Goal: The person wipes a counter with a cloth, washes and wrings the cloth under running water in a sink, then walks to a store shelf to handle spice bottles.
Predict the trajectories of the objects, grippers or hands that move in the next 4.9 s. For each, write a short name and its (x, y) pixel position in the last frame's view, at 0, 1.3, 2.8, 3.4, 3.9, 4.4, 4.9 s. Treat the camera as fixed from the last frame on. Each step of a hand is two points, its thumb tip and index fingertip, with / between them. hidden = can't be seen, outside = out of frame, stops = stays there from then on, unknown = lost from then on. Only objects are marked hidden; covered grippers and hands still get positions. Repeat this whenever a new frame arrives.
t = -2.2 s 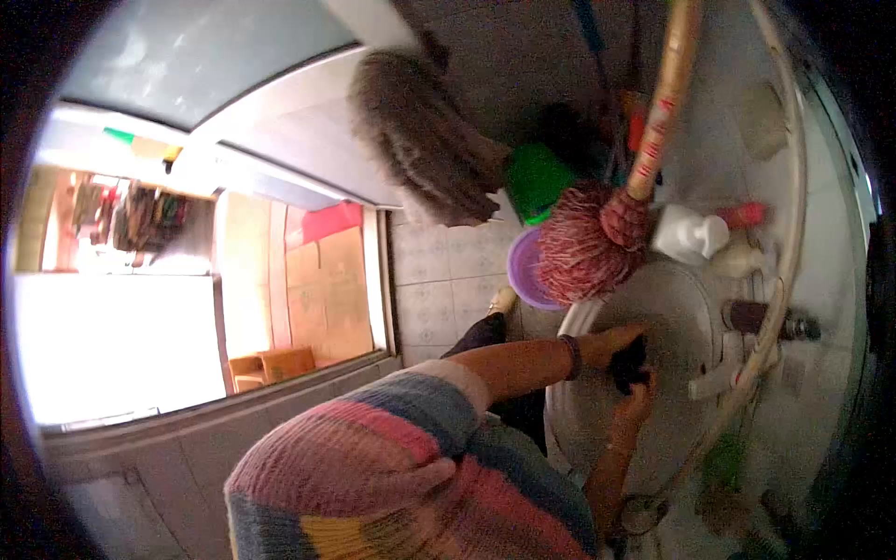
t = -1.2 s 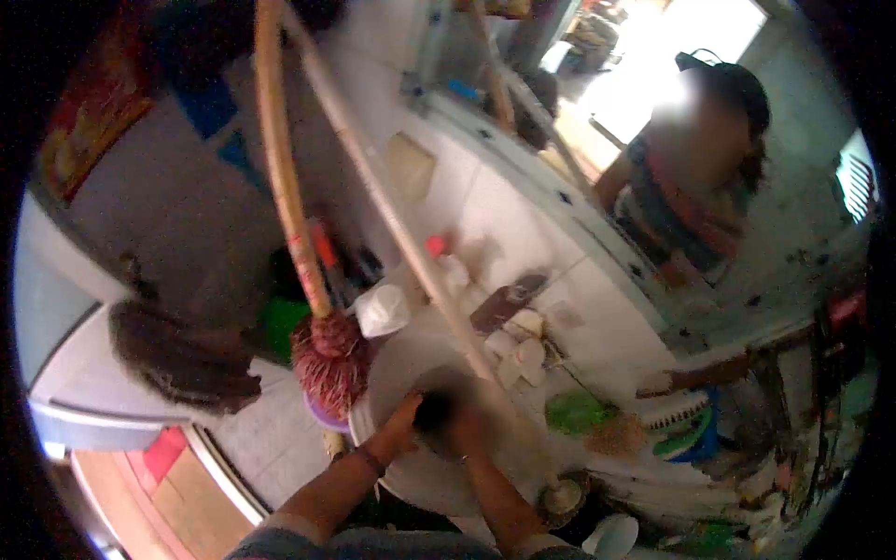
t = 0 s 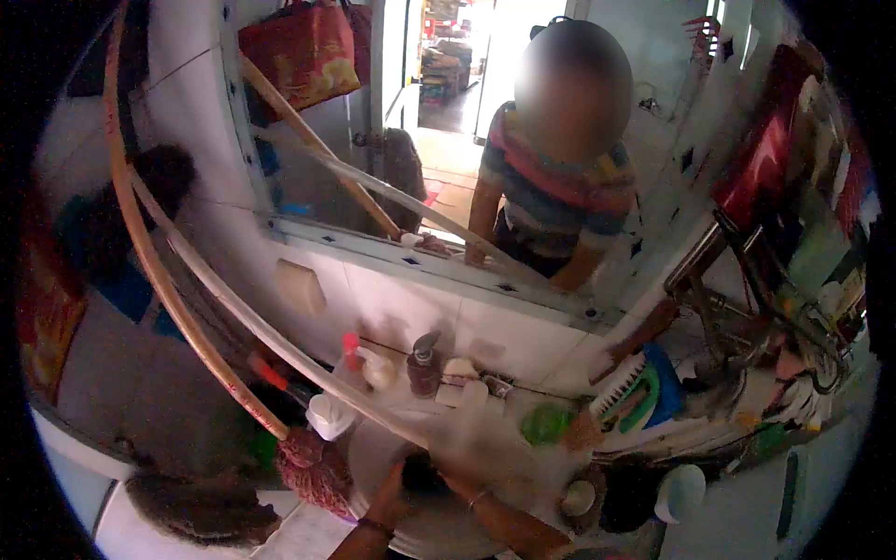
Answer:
dark blue cloth: (421, 477) (446, 478) (433, 484) (434, 484) (432, 492) (456, 504) (461, 512)
left hand: (404, 457)/(425, 460) (447, 442)/(440, 413) (419, 476)/(441, 472) (442, 493)/(434, 484) (420, 479)/(421, 473) (476, 529)/(478, 521) (484, 538)/(479, 535)
right hand: (433, 475)/(432, 470) (454, 463)/(454, 453) (456, 462)/(429, 457) (421, 462)/(418, 456) (445, 469)/(445, 484) (417, 477)/(402, 483) (421, 504)/(424, 513)

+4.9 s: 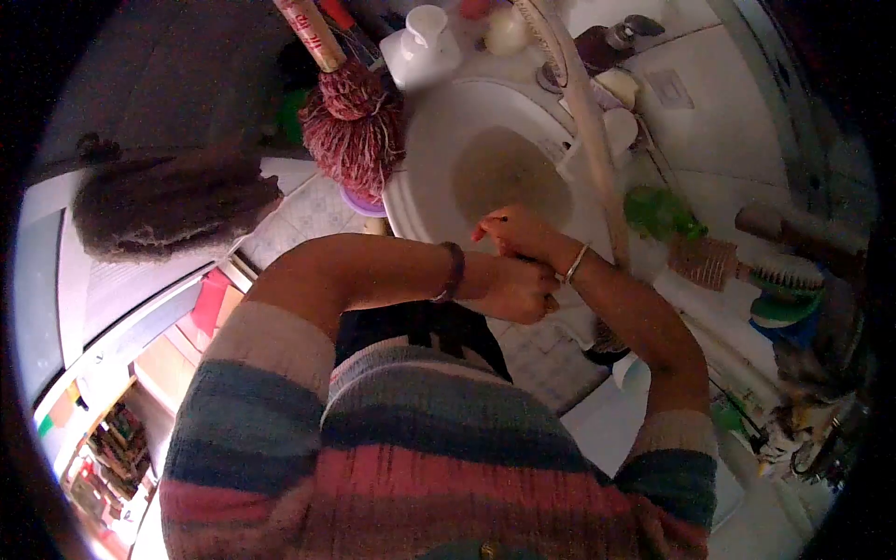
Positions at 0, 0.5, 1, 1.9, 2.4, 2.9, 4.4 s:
dark blue cloth: (526, 259) hidden hidden (175, 357) (153, 394) (150, 459) (110, 460)
left hand: (532, 308)/(531, 301) (540, 271)/(538, 271) (521, 274)/(524, 272) (192, 367)/(189, 347) (166, 398)/(165, 386) (170, 463)/(167, 458) (110, 462)/(113, 457)
right hand: (482, 225)/(477, 238) (482, 223)/(485, 224) (457, 209)/(460, 207) (165, 364)/(169, 358) (125, 389)/(127, 384) (130, 462)/(132, 461) (107, 463)/(107, 461)

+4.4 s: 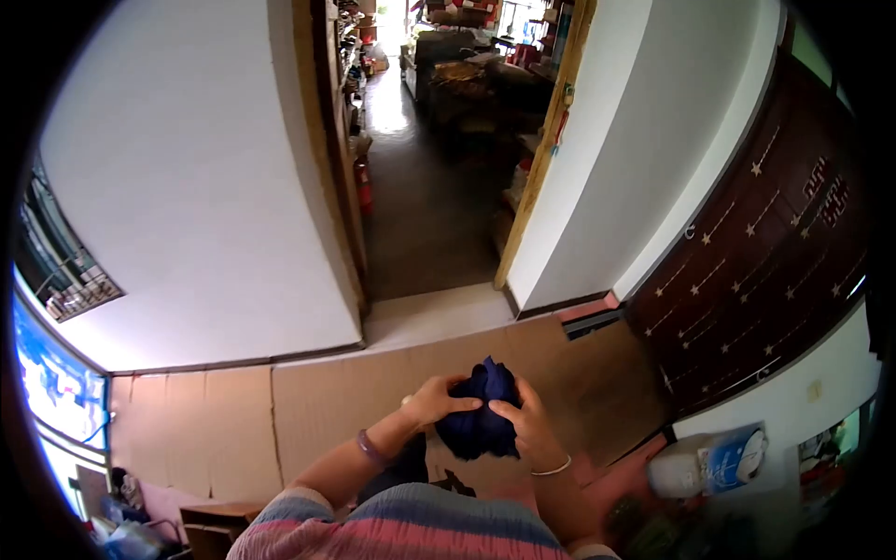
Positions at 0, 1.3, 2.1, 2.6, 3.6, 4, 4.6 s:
dark blue cloth: (480, 410) (459, 161) (429, 104) (434, 80) (427, 79) (428, 87) (415, 65)
left hand: (477, 400)/(473, 383) (422, 145)/(425, 150) (397, 99)/(401, 102) (403, 77)/(407, 80) (402, 72)/(404, 75) (401, 81)/(401, 86) (408, 62)/(413, 63)
right hand: (491, 404)/(492, 374) (495, 162)/(491, 166) (462, 98)/(459, 96) (458, 76)/(456, 78) (457, 78)/(455, 80) (452, 85)/(450, 84) (421, 65)/(419, 62)

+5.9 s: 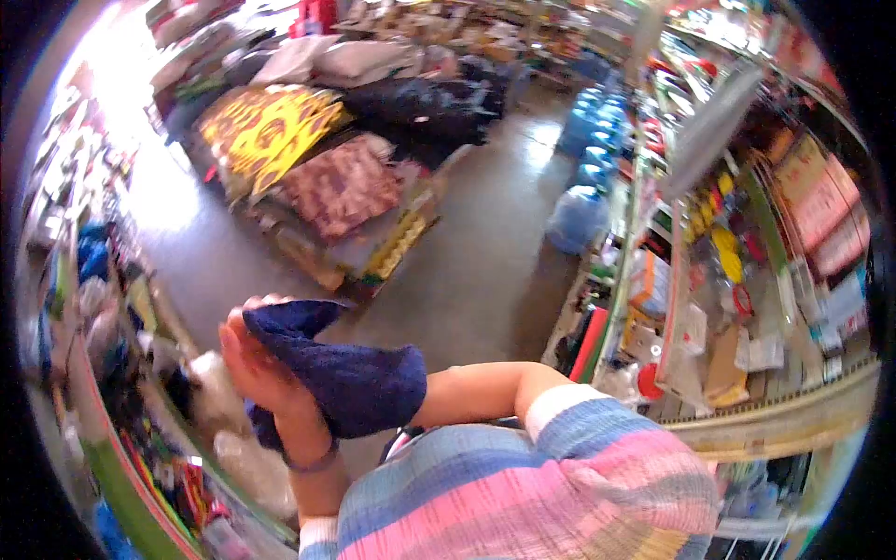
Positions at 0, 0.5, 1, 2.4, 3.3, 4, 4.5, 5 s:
dark blue cloth: (336, 375) (255, 384) (209, 411) (128, 232) (141, 350) (241, 348) stops
green-capped spice bottle: hidden hidden hidden hidden (123, 436) (162, 477) (161, 478) (154, 470)
left hand: (232, 326)/(258, 320) (209, 372)/(224, 322) (191, 397)/(194, 362) (131, 212)/(121, 207) (149, 367)/(142, 366) (251, 353)/(249, 361) (256, 351)/(252, 358) (250, 356)/(245, 363)
right hand: (303, 395)/(280, 390) (251, 394)/(243, 385) (193, 385)/(185, 373) (125, 215)/(123, 230) (128, 339)/(123, 351) (174, 468)/(162, 471) (172, 469)/(165, 473) (167, 466)/(158, 467)

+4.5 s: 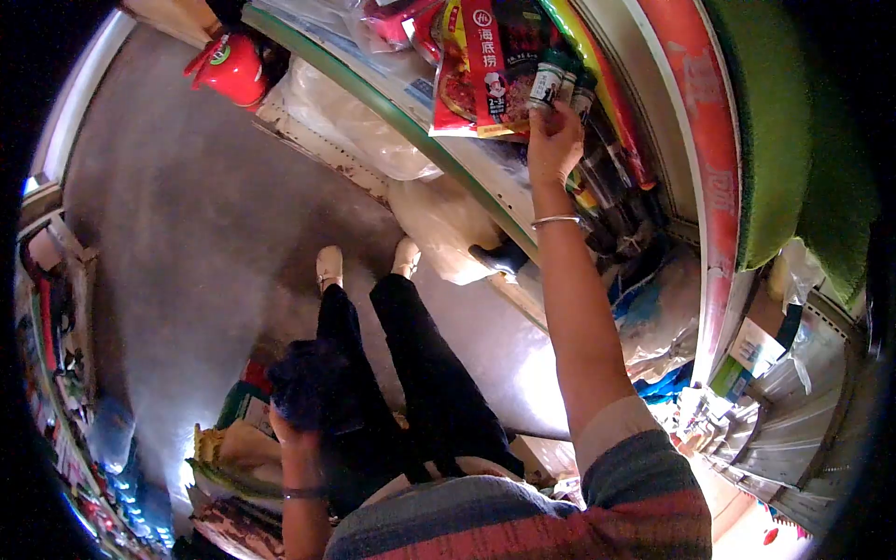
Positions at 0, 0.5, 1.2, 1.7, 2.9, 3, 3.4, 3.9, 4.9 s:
green-capped spice bottle: (582, 95) (582, 95) (586, 107) (586, 97) (591, 123) (594, 125) (600, 128) (602, 134) (611, 146)
right hand: (533, 112)/(559, 104) (548, 118)/(577, 118) (564, 128)/(593, 129) (556, 109)/(576, 107) (600, 154)/(574, 131) (597, 154)/(574, 131) (592, 152)/(574, 134) (597, 157)/(581, 137) (602, 165)/(587, 150)

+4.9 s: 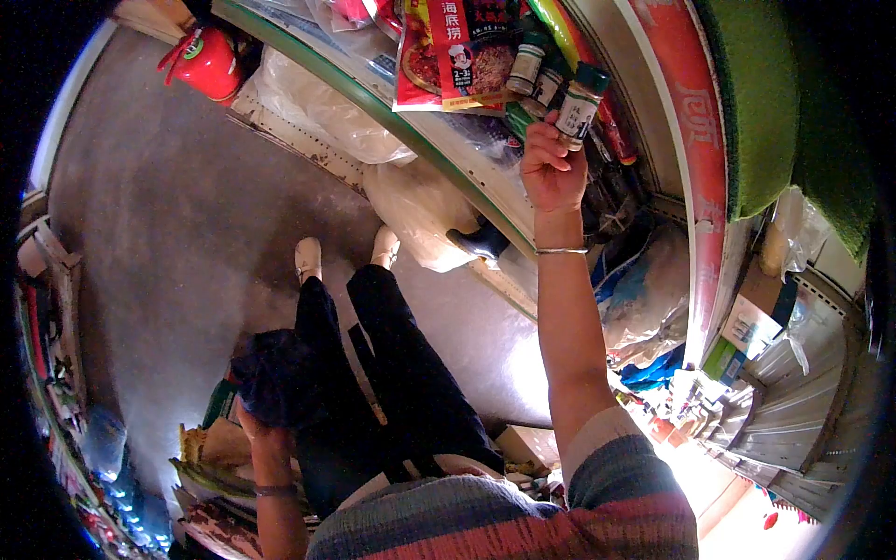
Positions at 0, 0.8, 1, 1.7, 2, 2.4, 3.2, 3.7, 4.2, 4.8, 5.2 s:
dark blue cloth: (279, 378) (279, 378) (278, 378) (279, 376) (277, 376) (274, 377) (285, 380) (387, 426) (505, 460) (581, 472) (596, 464)
green-capped spice bottle: (580, 106) (580, 110) (580, 112) (577, 110) (570, 103) (552, 79) (555, 91) (555, 91) hidden hidden hidden
left hand: (243, 384)/(258, 364) (242, 381)/(259, 365) (241, 381)/(257, 366) (243, 383)/(258, 362) (240, 383)/(257, 365) (239, 384)/(252, 362) (246, 374)/(266, 349) (362, 425)/(361, 390) (515, 422)/(503, 405) (623, 449)/(612, 451) (612, 442)/(614, 434)
right hand: (574, 131)/(556, 115) (573, 132)/(558, 118) (573, 133)/(557, 120) (569, 130)/(555, 119) (573, 127)/(555, 115) (558, 104)/(564, 105) (343, 362)/(335, 310) (419, 418)/(427, 381) (522, 471)/(536, 443) (565, 481)/(564, 471) (589, 483)/(590, 477)

